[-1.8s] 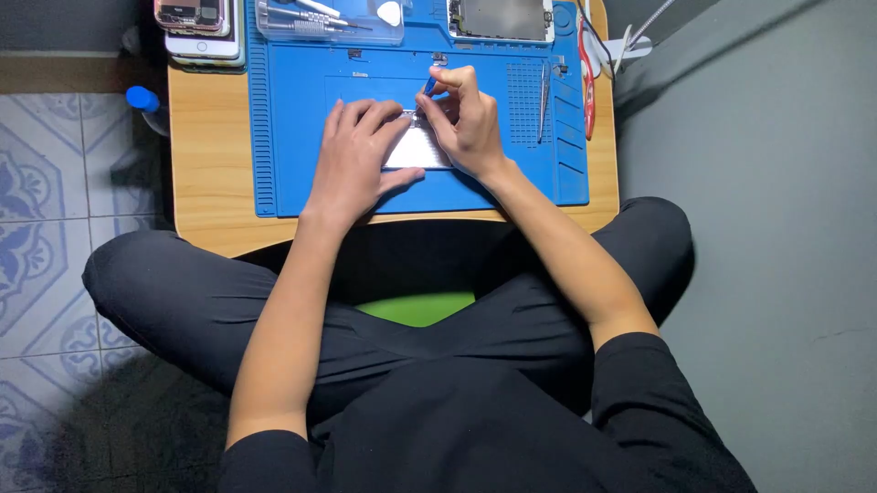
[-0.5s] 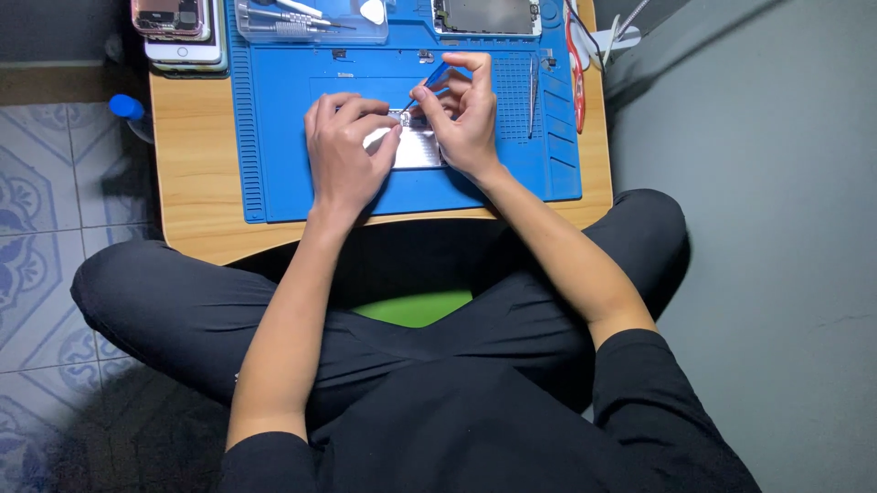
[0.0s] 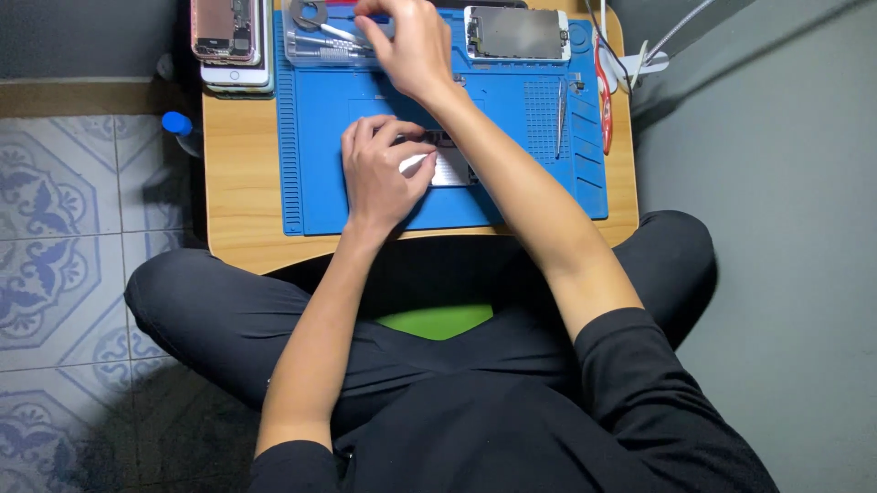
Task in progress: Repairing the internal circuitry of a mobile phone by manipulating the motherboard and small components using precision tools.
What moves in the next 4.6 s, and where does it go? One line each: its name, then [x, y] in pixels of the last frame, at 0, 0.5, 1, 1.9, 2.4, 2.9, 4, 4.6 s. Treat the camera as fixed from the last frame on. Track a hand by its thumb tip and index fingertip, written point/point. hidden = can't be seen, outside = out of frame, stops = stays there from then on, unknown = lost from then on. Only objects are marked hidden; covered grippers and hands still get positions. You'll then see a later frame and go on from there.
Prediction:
blue precision screwdriver: [340, 4] [352, 27] stops
metal tweezers: [560, 119] [560, 119] [560, 122] [552, 104] [537, 122] [492, 174] stops

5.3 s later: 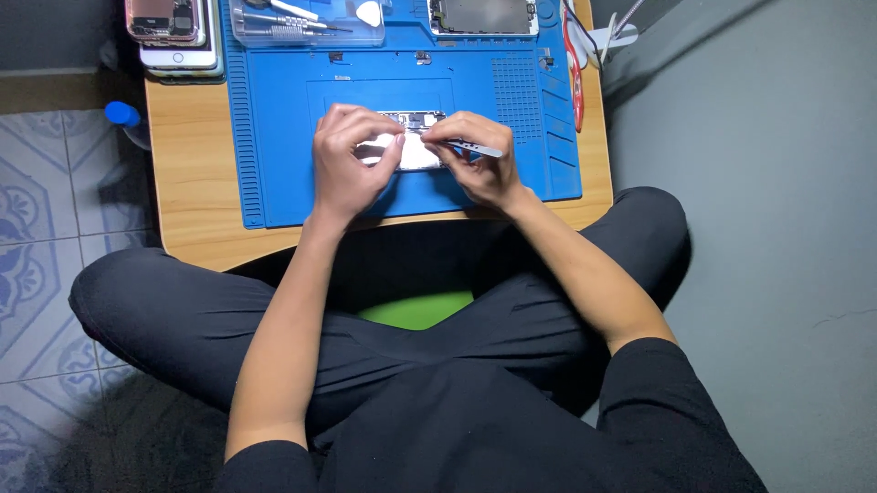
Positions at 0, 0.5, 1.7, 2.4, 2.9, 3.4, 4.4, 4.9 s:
metal tweezers: [463, 145] [460, 140] [438, 109] [442, 107] [434, 118] [434, 116] [435, 116] [504, 94]
left hand: [403, 134]/[404, 135] [400, 131]/[401, 131] [394, 136]/[393, 123] stops
right hand: [424, 138]/[421, 140] [420, 134]/[419, 135] [420, 109]/[415, 111] [421, 108]/[416, 111] [417, 114]/[411, 117] [417, 113]/[412, 117] [414, 117]/[415, 117] [479, 77]/[477, 75]

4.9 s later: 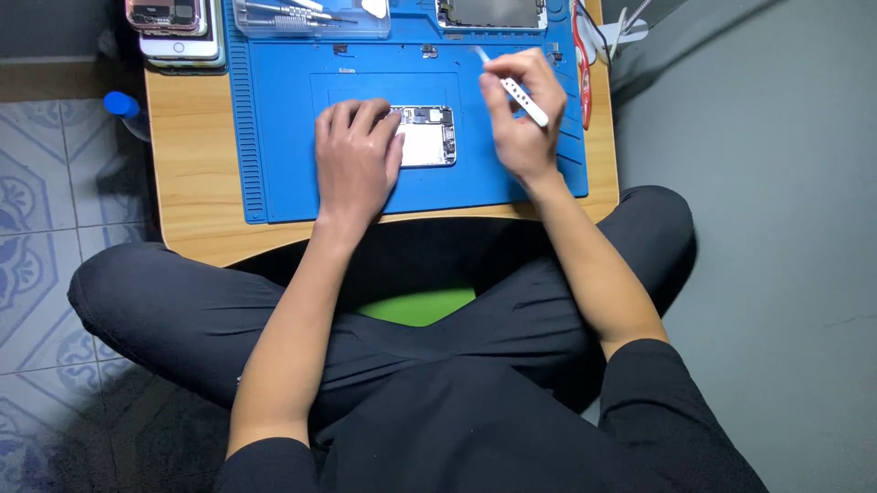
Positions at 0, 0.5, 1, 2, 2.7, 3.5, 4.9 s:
blue precision screwdriver: hidden hidden hidden hidden outside [416, 79] [419, 84]
metal tweezers: [514, 90] [550, 101] [540, 111] stops
left hand: [399, 132]/[399, 116] [399, 134]/[398, 115] [401, 136]/[399, 115] [415, 148]/[406, 129] stops
right hand: [487, 72]/[485, 70] [546, 94]/[543, 77] [538, 112]/[537, 87] unknown

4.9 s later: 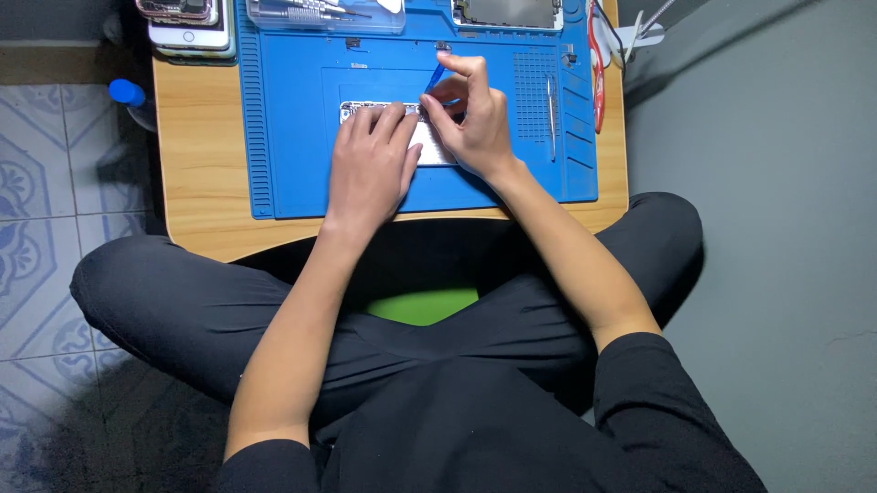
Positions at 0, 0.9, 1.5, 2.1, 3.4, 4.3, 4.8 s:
left hand: [419, 146]/[414, 115] [416, 126]/[412, 118] stops
right hand: [421, 100]/[441, 60] [423, 108]/[451, 62] [422, 109]/[450, 63] [421, 109]/[451, 64] [422, 99]/[442, 63] [422, 96]/[432, 70] [414, 87]/[417, 73]

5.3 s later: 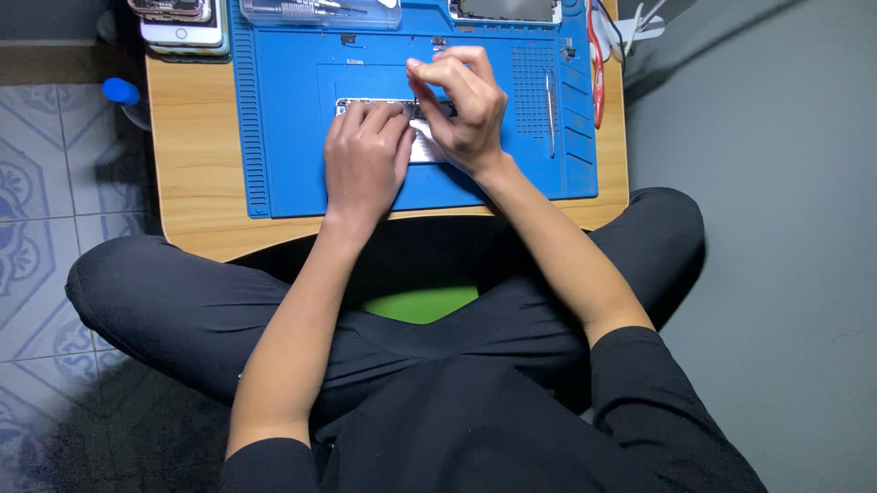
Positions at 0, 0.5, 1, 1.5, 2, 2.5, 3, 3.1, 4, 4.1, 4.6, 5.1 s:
blue precision screwdriver: [415, 86] [418, 95] [417, 90] [418, 98] [418, 96] [416, 93] [422, 90] [422, 92] [421, 91] [421, 91] [438, 73] [478, 58]
left hand: [411, 128]/[407, 120] [410, 126]/[407, 122] [410, 128]/[408, 119] [409, 128]/[406, 122] [410, 129]/[406, 122] [410, 128]/[405, 118] [408, 126]/[403, 109] [404, 122]/[402, 107] [403, 114]/[402, 99] stops
right hand: [412, 76]/[412, 69] [409, 81]/[415, 79] [415, 76]/[414, 66] [408, 82]/[416, 79] [408, 80]/[417, 79] [409, 82]/[413, 74] [410, 82]/[416, 74] [409, 82]/[417, 74] [411, 80]/[419, 75] [411, 81]/[420, 76] [427, 73]/[444, 45] [473, 49]/[492, 39]

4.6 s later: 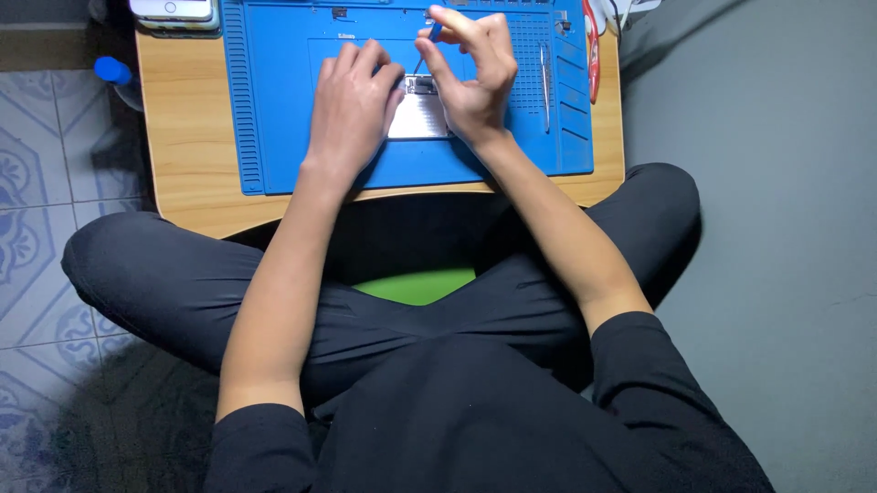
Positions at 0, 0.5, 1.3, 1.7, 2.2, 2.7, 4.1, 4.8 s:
blue precision screwdriver: [429, 41] [468, 22] [468, 23] [424, 0] outside outside outside hidden
metal tweezers: [545, 88] [545, 88] [545, 88] [545, 88] [545, 88] [545, 88] [513, 66] [519, 72]
left hand: [401, 86]/[396, 76] [400, 84]/[399, 74] [394, 80]/[400, 85] [372, 87]/[364, 65] [369, 86]/[369, 66] [377, 111]/[365, 84] [400, 138]/[416, 130] [380, 124]/[369, 122]
right hand: [419, 43]/[434, 12] [464, 15]/[483, 4] [469, 10]/[471, 4] outside unknown

